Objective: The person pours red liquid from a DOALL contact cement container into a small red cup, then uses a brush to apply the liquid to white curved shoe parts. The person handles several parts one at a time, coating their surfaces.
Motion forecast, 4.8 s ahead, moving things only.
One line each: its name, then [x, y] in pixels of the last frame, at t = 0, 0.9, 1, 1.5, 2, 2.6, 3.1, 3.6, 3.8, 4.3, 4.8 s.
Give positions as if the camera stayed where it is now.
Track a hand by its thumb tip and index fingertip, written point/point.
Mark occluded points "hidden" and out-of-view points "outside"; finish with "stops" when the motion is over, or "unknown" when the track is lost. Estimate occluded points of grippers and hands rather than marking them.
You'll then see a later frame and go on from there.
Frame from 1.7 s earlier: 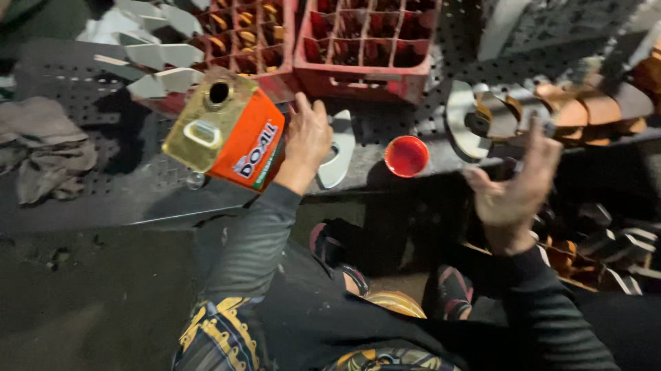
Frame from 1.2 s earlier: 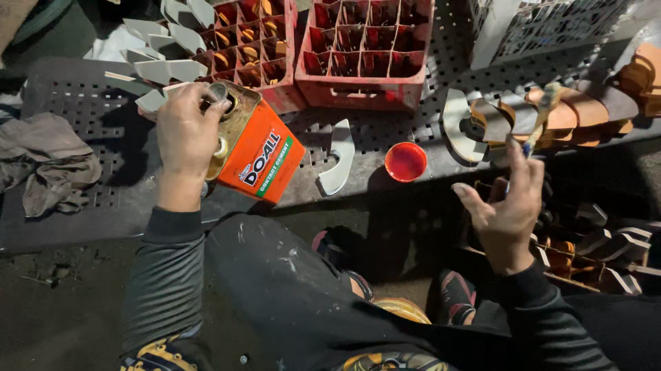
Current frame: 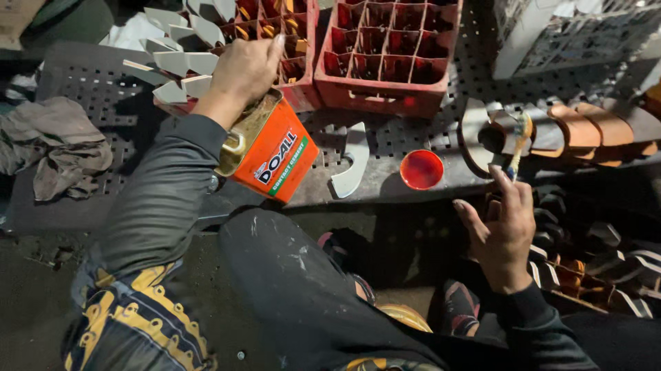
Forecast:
orange DOALL contact cement can: [266, 150] [266, 150] [266, 150] [266, 150] [266, 150] [305, 137] [261, 145] [232, 164] [210, 162] [163, 155] [188, 152]
yellow screw cap: hidden hidden hidden hidden [260, 75] [256, 81] [189, 85] [176, 110] [155, 114] [94, 124] hidden
glue-coated toothbrush: [518, 147] [535, 157] [535, 156] [560, 175] [621, 233] [602, 251] [632, 234] [599, 213] [584, 177] [544, 156] [512, 145]
left hand: [278, 35]/[269, 56] [139, 101]/[148, 112] [149, 131]/[153, 145] [206, 167]/[198, 157] [267, 92]/[253, 58] [253, 95]/[222, 57] [219, 147]/[169, 77] [184, 176]/[159, 100] [157, 179]/[140, 101] [132, 180]/[136, 191] unknown
right hand: [459, 201]/[494, 166] [476, 200]/[505, 175] [484, 204]/[507, 180] [502, 227]/[530, 202] [546, 276]/[578, 253] [529, 293]/[565, 267] [606, 279]/[639, 247] [602, 262]/[604, 237] [588, 227]/[596, 207] [553, 198]/[563, 183] [511, 179]/[514, 172]

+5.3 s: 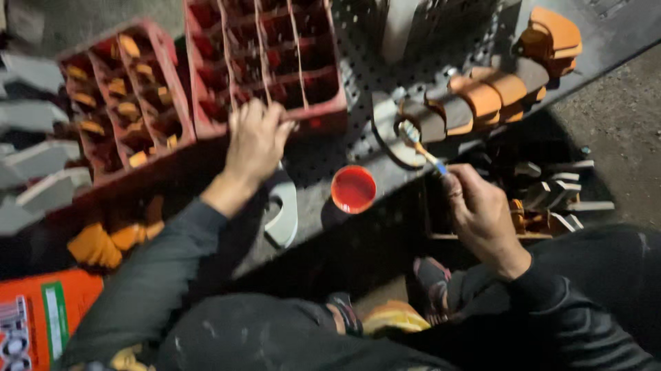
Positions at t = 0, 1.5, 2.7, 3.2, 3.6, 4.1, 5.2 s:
glue-coated toothbrush: [426, 153] [396, 142] [382, 165] [380, 165] [374, 184] [363, 182] [350, 184]
empty red bottle crate: [264, 60] [269, 112] stops
gray curved shoe part: [286, 206] [265, 197] [226, 202] [223, 215] stops
cream glue-stained curved shoe part: hidden hidden [269, 207] [267, 199] [304, 200] [347, 206] [256, 203]
left hand: [296, 125]/[286, 114] [272, 227]/[250, 196] [242, 227]/[218, 202] [276, 226]/[260, 217] [314, 233]/[296, 219] [354, 257]/[338, 226] [250, 229]/[264, 206]
right hand: [445, 176]/[443, 171] [412, 171]/[403, 172] [397, 189]/[392, 182] [397, 192]/[394, 186] [376, 212]/[375, 201] [356, 212]/[357, 211] [381, 191]/[384, 186]

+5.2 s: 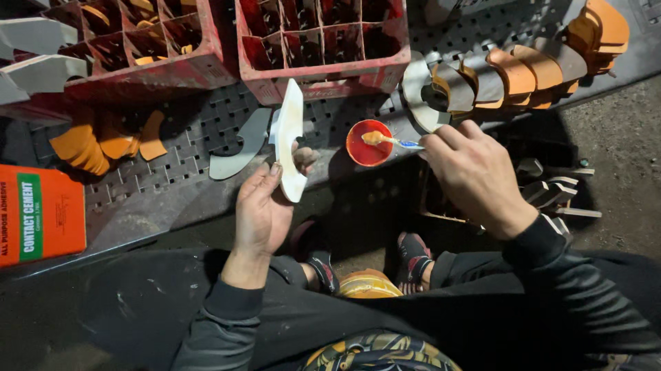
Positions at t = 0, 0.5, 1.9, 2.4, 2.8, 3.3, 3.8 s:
glue-coated toothbrush: [396, 142] [391, 145] [415, 135] [418, 133] [429, 131] [422, 129] [444, 93]
cream glue-stained curved shoe part: [288, 141] [290, 143] [293, 142] [296, 141] [298, 141] [300, 143] [306, 145]
left hand: [277, 166]/[294, 146] [283, 168]/[298, 149] [282, 167]/[300, 147] [285, 164]/[306, 145] [285, 165]/[304, 147] [288, 165]/[309, 149] [294, 167]/[315, 153]
right hand: [427, 156]/[432, 150] [424, 150]/[429, 143] [451, 155]/[452, 157] [450, 158]/[453, 156] [449, 163]/[455, 150] [457, 157]/[451, 150] [498, 120]/[494, 115]

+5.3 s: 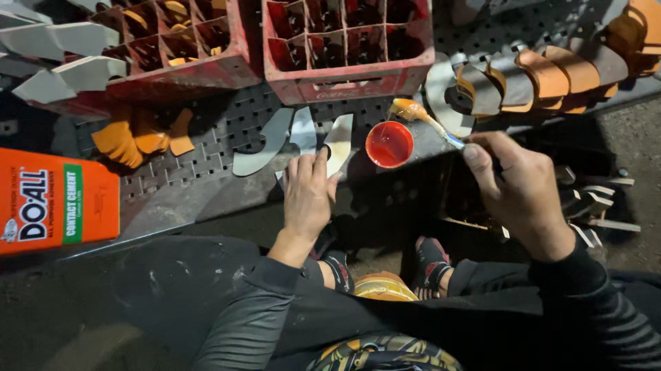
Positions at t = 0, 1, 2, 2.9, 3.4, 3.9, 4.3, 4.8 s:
glue-coated toothbrush: [434, 125] [420, 129] [423, 130] [424, 133] [423, 132] [422, 132] [420, 133] [427, 126]
gray curved shoe part: [271, 145] [279, 137] [269, 146] [280, 128] [266, 155] [266, 155] [268, 204] [227, 154]
white curved shoe part: [304, 138] [304, 138] [304, 138] [286, 143] [242, 140] [258, 154] [258, 156] [242, 156]
left hand: [340, 177]/[324, 150] [264, 143]/[266, 138] [257, 153]/[261, 142] [283, 156]/[264, 138] [246, 144]/[232, 133] [273, 159]/[248, 143] [264, 155]/[243, 147] [243, 136]/[251, 134]
right hand: [469, 145]/[473, 141] [456, 148]/[458, 148] [457, 149]/[460, 147] [457, 151]/[459, 148] [457, 149]/[459, 147] [457, 150]/[459, 147] [451, 157]/[458, 151] [463, 149]/[461, 141]

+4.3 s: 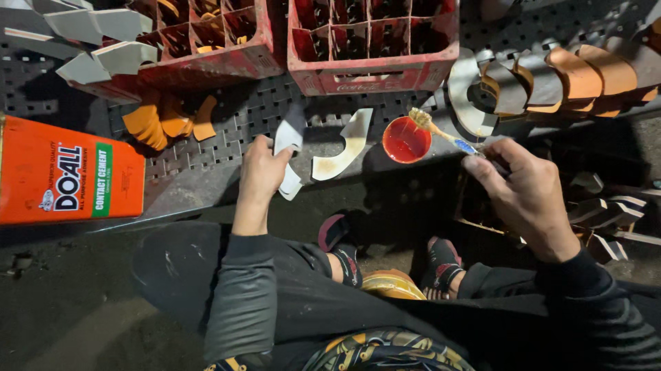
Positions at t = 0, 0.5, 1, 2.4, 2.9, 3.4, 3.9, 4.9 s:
glue-coated toothbrush: [443, 133] [451, 127] [459, 117] [474, 85] outside [512, 70] [438, 113] [415, 135]
gray curved shoe part: [293, 188] [264, 129] [269, 132] [246, 119] [240, 125] [221, 127] [220, 135] [238, 136]
white curved shoe part: [286, 144] [277, 138] [284, 143] [272, 124] [276, 124] [266, 129] [256, 140] [274, 137]
left hand: [288, 150]/[270, 142] [270, 129]/[278, 128] [277, 132]/[287, 131] [275, 129]/[260, 103] [281, 127]/[269, 107] [265, 131]/[243, 99] [232, 126]/[246, 109] [261, 134]/[254, 115]
right hand: [474, 158]/[482, 153] [486, 150]/[485, 143] [498, 144]/[492, 146] [529, 117]/[534, 108] [605, 79]/[611, 63] [540, 130]/[533, 128] [467, 152]/[459, 155] [449, 166]/[435, 174]

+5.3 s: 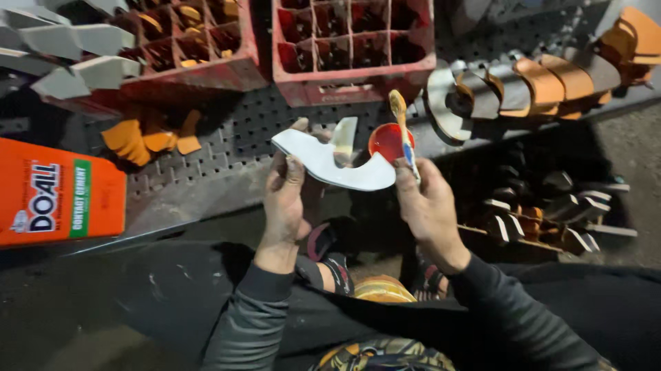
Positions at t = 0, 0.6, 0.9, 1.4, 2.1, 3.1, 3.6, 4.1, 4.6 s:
glue-coated toothbrush: [405, 136] [457, 127] [470, 130] [469, 127] [434, 158] [446, 156] [406, 181] [415, 176] [425, 166]
white curved shoe part: [330, 169] [385, 164] [396, 168] [390, 172] [379, 152] [381, 164] [377, 157] [376, 159] [372, 149]
left hand: [292, 158]/[302, 124] [373, 175]/[372, 118] [384, 182]/[382, 134] [373, 184]/[366, 140] [367, 174]/[348, 133] [357, 187]/[345, 143] [358, 177]/[345, 137] [358, 177]/[344, 137] [352, 170]/[339, 128]
right hand: [404, 171]/[399, 172] [440, 159]/[435, 171] [453, 160]/[446, 171] [458, 165]/[451, 167] [457, 179]/[458, 174] [475, 180]/[474, 176] [432, 210]/[433, 205] [443, 200]/[444, 195] [443, 194]/[443, 190]

